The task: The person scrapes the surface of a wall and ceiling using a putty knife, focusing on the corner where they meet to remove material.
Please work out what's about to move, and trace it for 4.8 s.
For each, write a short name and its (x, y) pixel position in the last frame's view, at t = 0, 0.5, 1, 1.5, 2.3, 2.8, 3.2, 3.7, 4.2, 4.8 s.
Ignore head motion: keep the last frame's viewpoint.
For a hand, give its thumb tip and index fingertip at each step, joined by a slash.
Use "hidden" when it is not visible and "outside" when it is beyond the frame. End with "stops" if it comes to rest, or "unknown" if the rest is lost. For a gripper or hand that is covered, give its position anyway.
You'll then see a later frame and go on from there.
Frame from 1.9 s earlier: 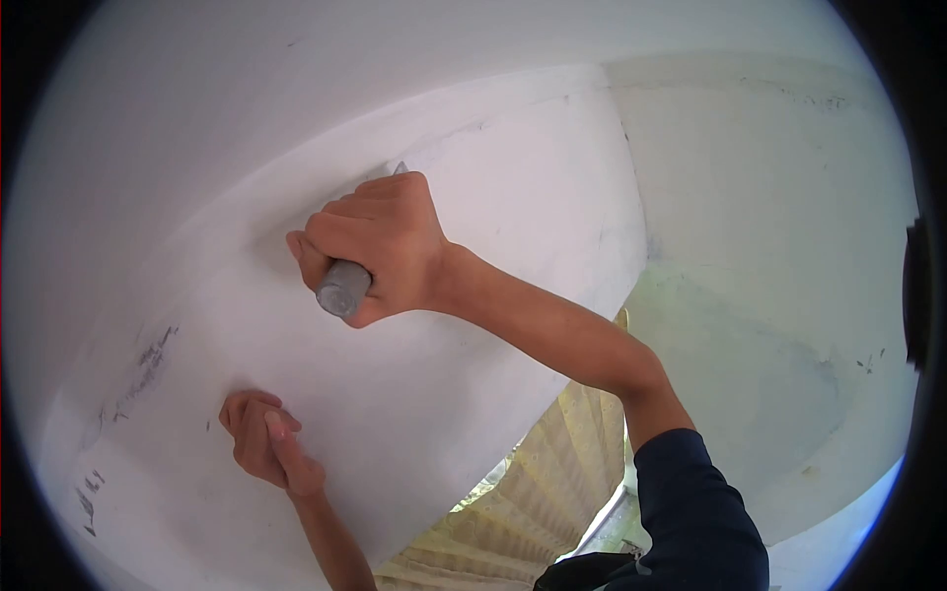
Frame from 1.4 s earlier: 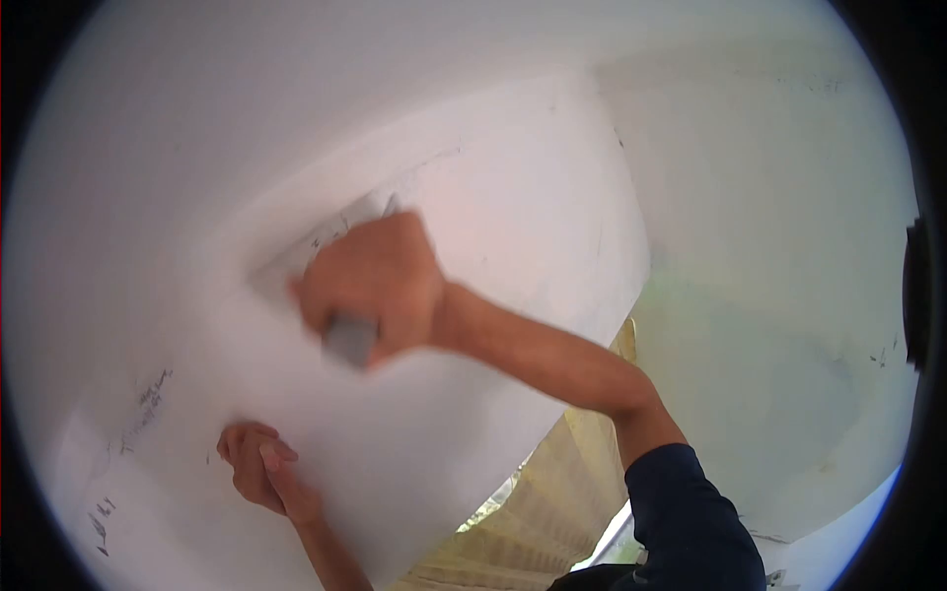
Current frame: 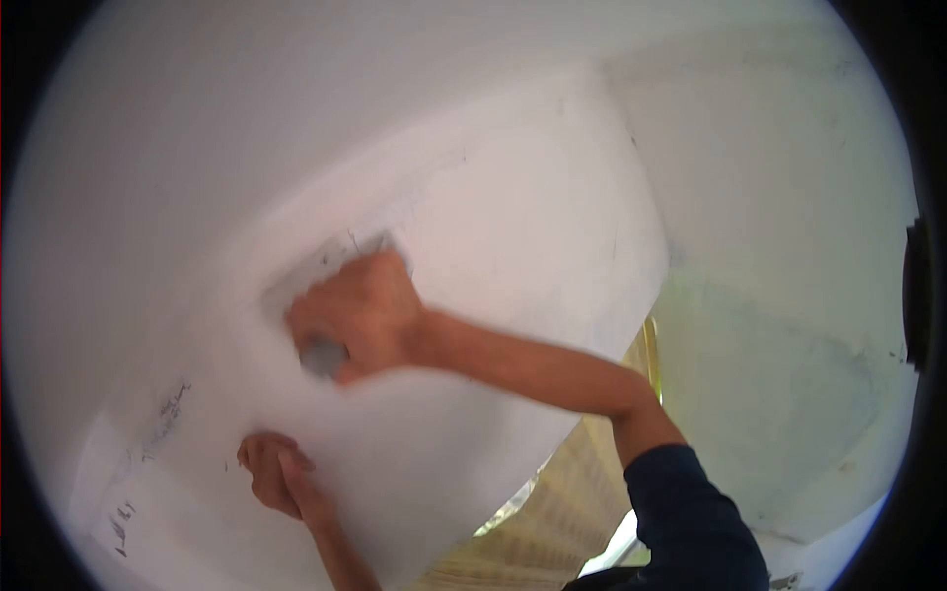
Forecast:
metal putty knife with gray handle: (348, 303) (316, 348) (325, 339) (326, 332) (359, 267) (321, 310) (313, 348) (305, 343) (328, 309) (338, 303)
right hand: (323, 348)/(324, 340) (282, 401)/(287, 394) (289, 378)/(294, 375) (282, 371)/(288, 363) (317, 313)/(320, 304) (288, 375)/(287, 366) (279, 366)/(274, 366) (268, 393)/(269, 390) (295, 364)/(290, 352) (298, 356)/(295, 350)

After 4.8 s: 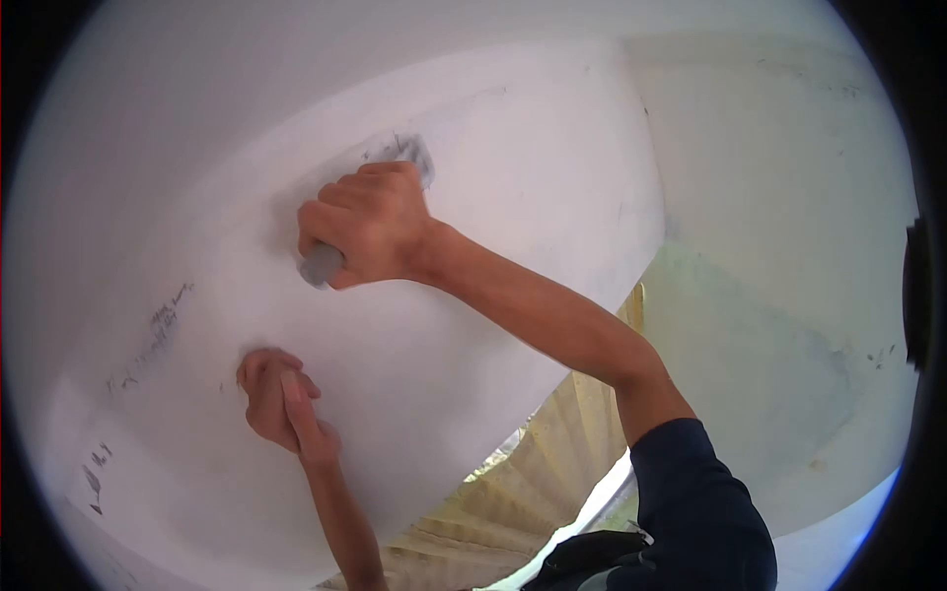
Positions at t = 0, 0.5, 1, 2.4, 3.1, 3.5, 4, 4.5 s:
metal putty knife with gray handle: (376, 199) (327, 247) (398, 187) (462, 125) (458, 175) (476, 126) (447, 137) (475, 120)
left hand: (294, 383)/(310, 394) (288, 385)/(304, 397) (287, 385)/(303, 400) (311, 367)/(322, 385) (313, 365)/(325, 383) (316, 353)/(325, 375) (316, 359)/(322, 381) (321, 352)/(327, 380)
right hand: (321, 255)/(322, 244) (292, 289)/(280, 280) (342, 227)/(362, 237) (345, 177)/(401, 201) (340, 220)/(407, 240) (359, 176)/(409, 195) (339, 199)/(396, 212) (385, 167)/(430, 185)

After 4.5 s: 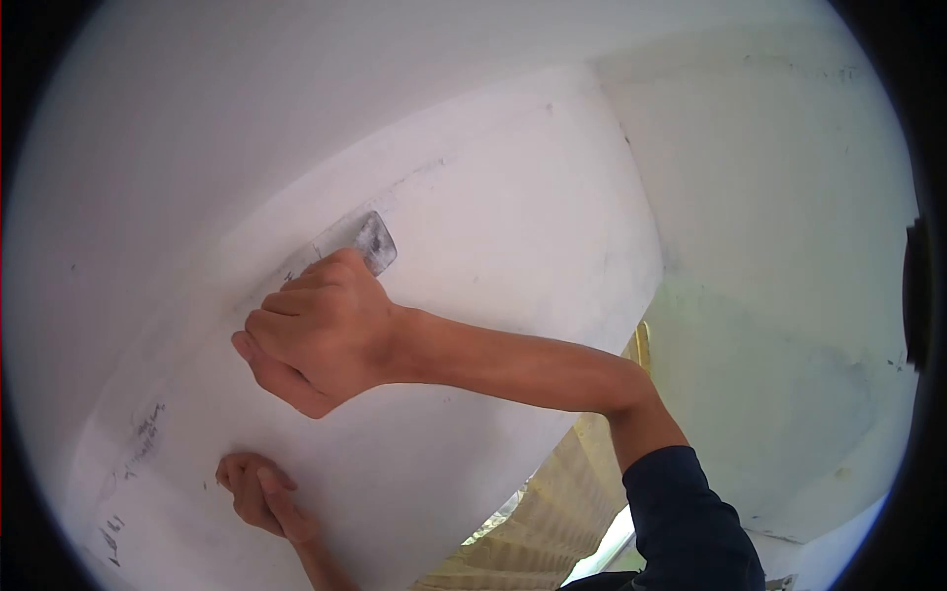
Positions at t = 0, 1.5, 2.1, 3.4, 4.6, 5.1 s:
metal putty knife with gray handle: (360, 259) (365, 282) (417, 211) (500, 176) (634, 140) (600, 232)
left hand: (270, 475)/(284, 491) (269, 472)/(282, 493) (276, 470)/(286, 491) (353, 290)/(336, 316) (389, 246)/(347, 210) (393, 244)/(350, 208)
right hand: (268, 339)/(314, 352) (286, 384)/(339, 387) (326, 284)/(375, 295) (435, 231)/(478, 239) (646, 125)/(642, 132) (603, 253)/(611, 239)

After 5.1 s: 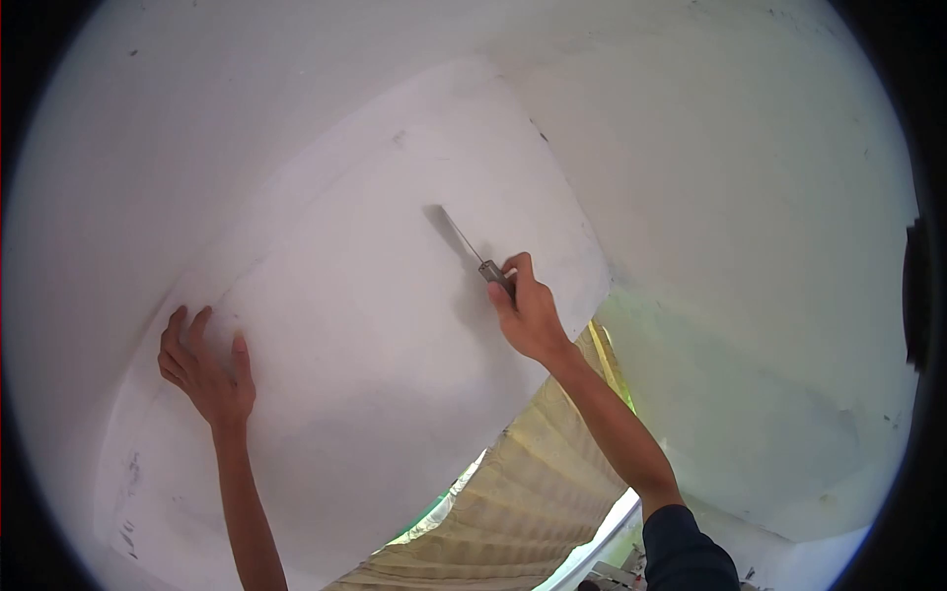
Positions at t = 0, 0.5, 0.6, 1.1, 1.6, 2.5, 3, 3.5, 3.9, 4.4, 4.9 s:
metal putty knife with gray handle: (484, 263) (376, 241) (413, 184) (420, 180) (400, 195) (417, 190) (504, 128) (482, 140) (507, 121) (455, 162) (490, 147)
right hand: (485, 289)/(499, 270) (413, 256)/(391, 220) (427, 220)/(408, 190) (433, 209)/(412, 177) (442, 203)/(418, 176) (460, 193)/(439, 170) (495, 159)/(483, 134) (486, 162)/(469, 134) (514, 143)/(505, 117) (485, 168)/(464, 142) (495, 175)/(483, 151)

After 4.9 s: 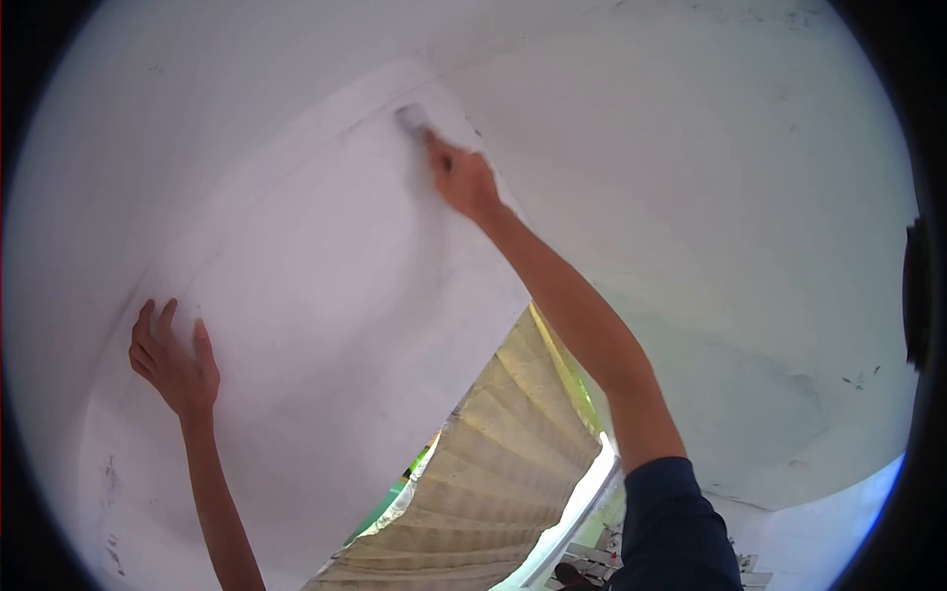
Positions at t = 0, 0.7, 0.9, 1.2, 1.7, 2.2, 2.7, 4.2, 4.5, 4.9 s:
metal putty knife with gray handle: (426, 137) (723, 569) (720, 582) outside (690, 392) (776, 174) (723, 155) (572, 176) (533, 180) (522, 174)
left hand: (189, 321)/(165, 298) (180, 330)/(164, 310) (184, 327)/(168, 308) (183, 330)/(165, 312) (176, 329)/(161, 308) (176, 330)/(160, 309) (173, 330)/(159, 311) (169, 338)/(157, 323) (173, 336)/(161, 324) (179, 342)/(163, 333)
right hand: (431, 162)/(420, 142) (707, 547)/(715, 542) outside outside/(718, 582) (691, 410)/(696, 390) (783, 185)/(775, 135) (734, 164)/(716, 120) (577, 186)/(563, 162) (539, 185)/(527, 166) (531, 178)/(518, 162)

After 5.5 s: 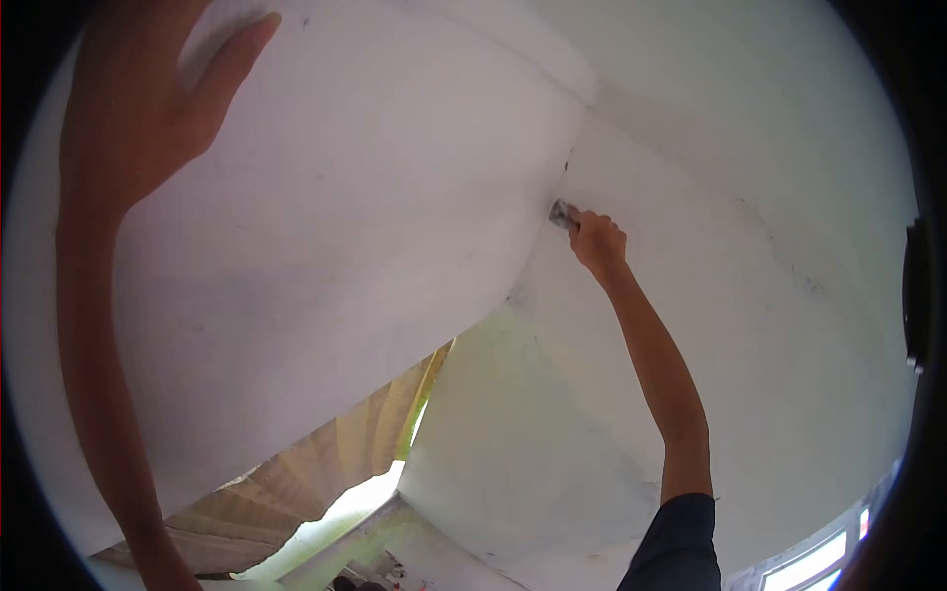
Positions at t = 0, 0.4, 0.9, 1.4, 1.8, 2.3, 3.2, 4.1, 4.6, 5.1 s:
metal putty knife with gray handle: (573, 222) (571, 220) (611, 157) (605, 172) (596, 195) (580, 183) (603, 237) (628, 237) (624, 238) (630, 223)
left hand: (232, 26)/outside (225, 23)/outside (223, 10)/outside (224, 18)/outside (218, 22)/outside (175, 22)/outside (165, 7)/outside (180, 7)/outside (176, 15)/(178, 3) (187, 14)/outside
right hand: (574, 230)/(574, 214) (576, 223)/(574, 215) (613, 164)/(616, 143) (605, 184)/(606, 163) (602, 200)/(602, 171) (562, 222)/(591, 171) (594, 251)/(611, 215) (624, 246)/(639, 228) (623, 235)/(635, 220) (629, 233)/(640, 215)

